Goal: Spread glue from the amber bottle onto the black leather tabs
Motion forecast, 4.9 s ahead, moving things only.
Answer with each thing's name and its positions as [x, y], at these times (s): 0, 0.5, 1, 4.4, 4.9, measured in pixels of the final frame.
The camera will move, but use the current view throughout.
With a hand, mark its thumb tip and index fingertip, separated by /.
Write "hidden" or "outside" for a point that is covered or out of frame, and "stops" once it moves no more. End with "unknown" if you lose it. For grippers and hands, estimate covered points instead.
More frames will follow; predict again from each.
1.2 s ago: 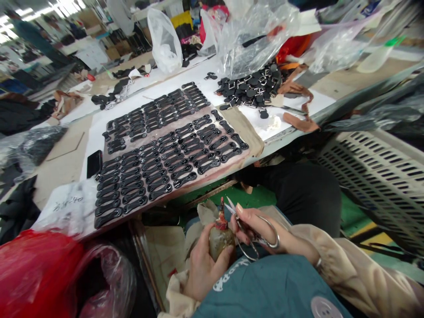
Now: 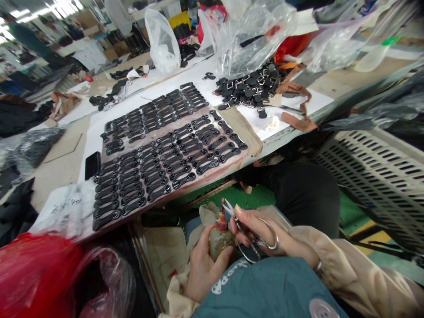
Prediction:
amber glue bottle with red nozzle: [221, 241] [222, 239] [223, 240] [220, 221] [220, 238]
metal scissors: [246, 229] [244, 223] [240, 221] hidden [312, 97]
left hand: [226, 246]/[216, 226] [229, 244]/[220, 226] [228, 246]/[220, 225] [223, 221]/[216, 204] [219, 246]/[215, 212]
right hand: [238, 206]/[236, 235] [239, 200]/[232, 224] [234, 202]/[234, 223] unknown

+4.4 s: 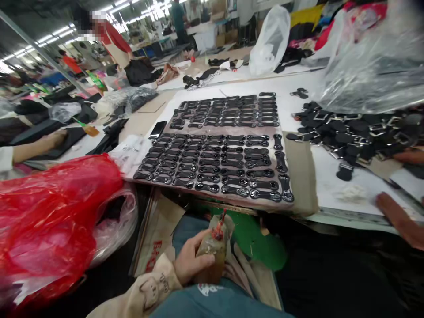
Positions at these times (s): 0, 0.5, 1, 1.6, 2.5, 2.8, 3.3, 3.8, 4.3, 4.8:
amber glue bottle with red nozzle: [212, 254] [201, 271] [190, 274] [195, 271] [198, 270] [198, 266] [202, 265] [200, 271] [199, 272] [192, 278]
grey-beige rag: [225, 225] [225, 225] [205, 240] [209, 242] [215, 240] [207, 242] [214, 245] [213, 253] [212, 251] [215, 246]
left hand: [213, 260]/[219, 232] [195, 280]/[213, 240] [183, 288]/[205, 245] [195, 278]/[208, 242] [198, 276]/[209, 243] [201, 272]/[208, 241] [203, 277]/[208, 242] [201, 285]/[211, 249] [200, 284]/[212, 248] [186, 286]/[213, 266]

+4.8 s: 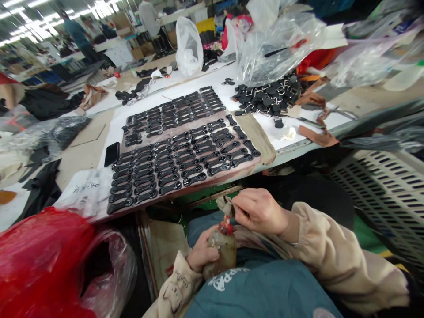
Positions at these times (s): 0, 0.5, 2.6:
amber glue bottle with red nozzle: [222, 248] [222, 255] [227, 241]
grey-beige rag: [227, 208] [266, 187] [257, 198]
left hand: [221, 254]/[232, 231] [218, 260]/[229, 231] [237, 263]/[237, 241]
right hand: [236, 208]/[235, 215] [274, 177]/[270, 182] [254, 227]/[252, 228]

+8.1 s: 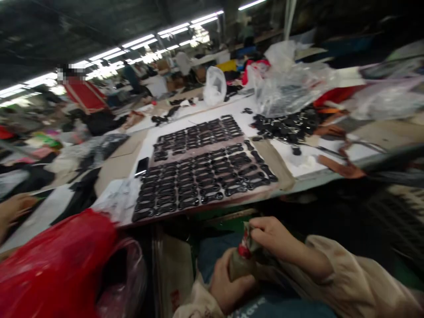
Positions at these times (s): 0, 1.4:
amber glue bottle with red nozzle: [242, 268] [252, 270]
grey-beige rag: [250, 237] [274, 252]
right hand: [247, 231]/[251, 242] [267, 228]/[269, 240]

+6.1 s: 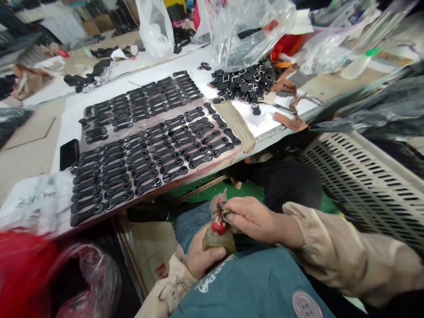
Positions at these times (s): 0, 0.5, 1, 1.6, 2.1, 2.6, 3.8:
grey-beige rag: [219, 205] [227, 203] [223, 192] [201, 213] [201, 211] [204, 213] [208, 207]
right hand: [230, 215]/[226, 220] [237, 183]/[229, 184] [233, 205]/[226, 184] [224, 210]/[221, 217] [223, 207]/[213, 213] [222, 221]/[213, 219] [223, 223]/[216, 232]

